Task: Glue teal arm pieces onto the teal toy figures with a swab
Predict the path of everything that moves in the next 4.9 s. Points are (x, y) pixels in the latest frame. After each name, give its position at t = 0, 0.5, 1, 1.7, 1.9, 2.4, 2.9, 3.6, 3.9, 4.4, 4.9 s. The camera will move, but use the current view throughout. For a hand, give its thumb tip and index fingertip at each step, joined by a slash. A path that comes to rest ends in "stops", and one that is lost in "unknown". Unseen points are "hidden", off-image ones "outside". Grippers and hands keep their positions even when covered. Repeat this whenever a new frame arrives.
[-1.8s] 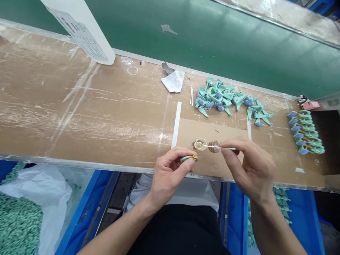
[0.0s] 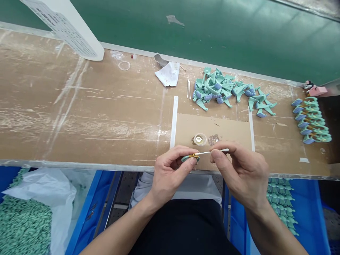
white cotton swab: (211, 152) (212, 154) (213, 154) (215, 154) (222, 141) (205, 133) stops
teal toy figure with orange joint: (190, 157) (189, 158) (190, 159) (191, 159) (190, 160) (190, 156) (190, 156) (196, 161) (196, 165) (201, 169) (202, 170)
teal arm piece: (262, 112) (262, 112) (262, 112) (262, 112) (262, 112) hidden hidden (222, 169) (215, 174) (216, 180) (221, 183)
left hand: (197, 159)/(200, 157) (197, 160)/(200, 158) (198, 160)/(201, 157) (200, 163)/(202, 159) (198, 162)/(201, 158) (195, 159)/(197, 157) (194, 158)/(196, 157) (198, 163)/(205, 159) (199, 165)/(207, 161) (198, 169)/(212, 168) (196, 172)/(212, 170)
right hand: (214, 152)/(212, 157) (214, 154)/(211, 161) (217, 154)/(214, 161) (218, 155)/(215, 161) (226, 141)/(222, 144) (259, 112)/(257, 111) (263, 124)/(258, 120) (219, 165)/(214, 168) (211, 167)/(208, 175) (213, 166)/(212, 178) (212, 171)/(210, 179)

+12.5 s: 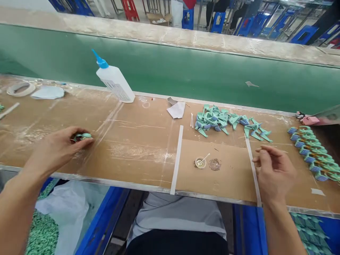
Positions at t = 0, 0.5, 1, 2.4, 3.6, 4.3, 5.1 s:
white cotton swab: (205, 158) (207, 158) (211, 161) (211, 173) stops
teal toy figure with orange joint: (83, 137) (153, 172) (182, 171) (189, 176) (193, 176) stops
left hand: (98, 133)/(90, 135) (158, 174)/(154, 173) (184, 169)/(188, 167) (196, 178)/(198, 176) (199, 178)/(202, 176) stops
right hand: (261, 149)/(263, 148) (205, 158)/(206, 161) (211, 161)/(211, 166) (211, 174)/(209, 174) (213, 173)/(212, 179) stops

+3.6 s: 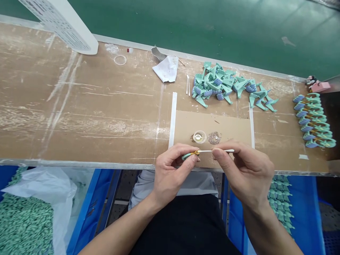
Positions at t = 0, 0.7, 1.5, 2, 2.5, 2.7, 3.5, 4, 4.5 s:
white cotton swab: (216, 151) (215, 153) (215, 152) (226, 148) (206, 135) (204, 130) stops
teal arm piece: (270, 106) (270, 106) (270, 106) (270, 106) (270, 106) (271, 107) (272, 111) (238, 127) (235, 132)
left hand: (198, 156)/(200, 154) (199, 157)/(201, 155) (199, 158)/(202, 157) (197, 161)/(200, 155) (196, 165)/(197, 157) (195, 162)/(196, 155) (192, 158)/(195, 154) (194, 159)/(197, 155) (195, 161)/(198, 156)
right hand: (215, 150)/(215, 158) (213, 154)/(214, 162) (214, 151)/(214, 158) (224, 148)/(224, 152) (205, 135)/(208, 141) (254, 112)/(253, 108) (279, 118)/(271, 114) (238, 127)/(229, 125) (236, 133)/(233, 129)

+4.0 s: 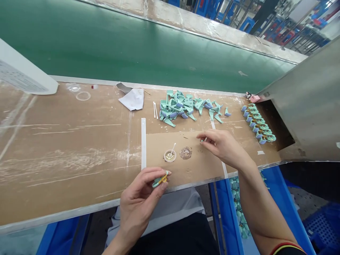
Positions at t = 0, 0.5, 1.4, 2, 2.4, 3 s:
teal toy figure with orange joint: (160, 181) (159, 182) (164, 182) (166, 186) (169, 196) (158, 196)
teal arm piece: (205, 140) (203, 145) (173, 190) (172, 197) (170, 210) (158, 210)
left hand: (166, 182)/(167, 177) (166, 183)/(167, 178) (170, 183)/(173, 179) (171, 186)/(175, 181) (168, 196)/(177, 193) (165, 199)/(167, 193)
right hand: (203, 141)/(197, 140) (203, 147)/(201, 143) (177, 184)/(179, 184) (176, 182)/(182, 189) (176, 191)/(183, 201) (167, 198)/(175, 204)

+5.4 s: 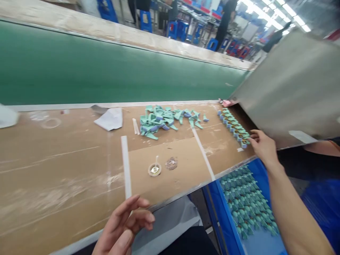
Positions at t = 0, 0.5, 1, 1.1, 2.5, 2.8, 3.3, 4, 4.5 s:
white cotton swab: (156, 162) (156, 162) (156, 169) (156, 170) (159, 176) (165, 183) (161, 189) (165, 187) (163, 189)
teal toy figure with orange joint: outside outside outside (3, 204) (139, 202) (144, 205) (145, 206) stops

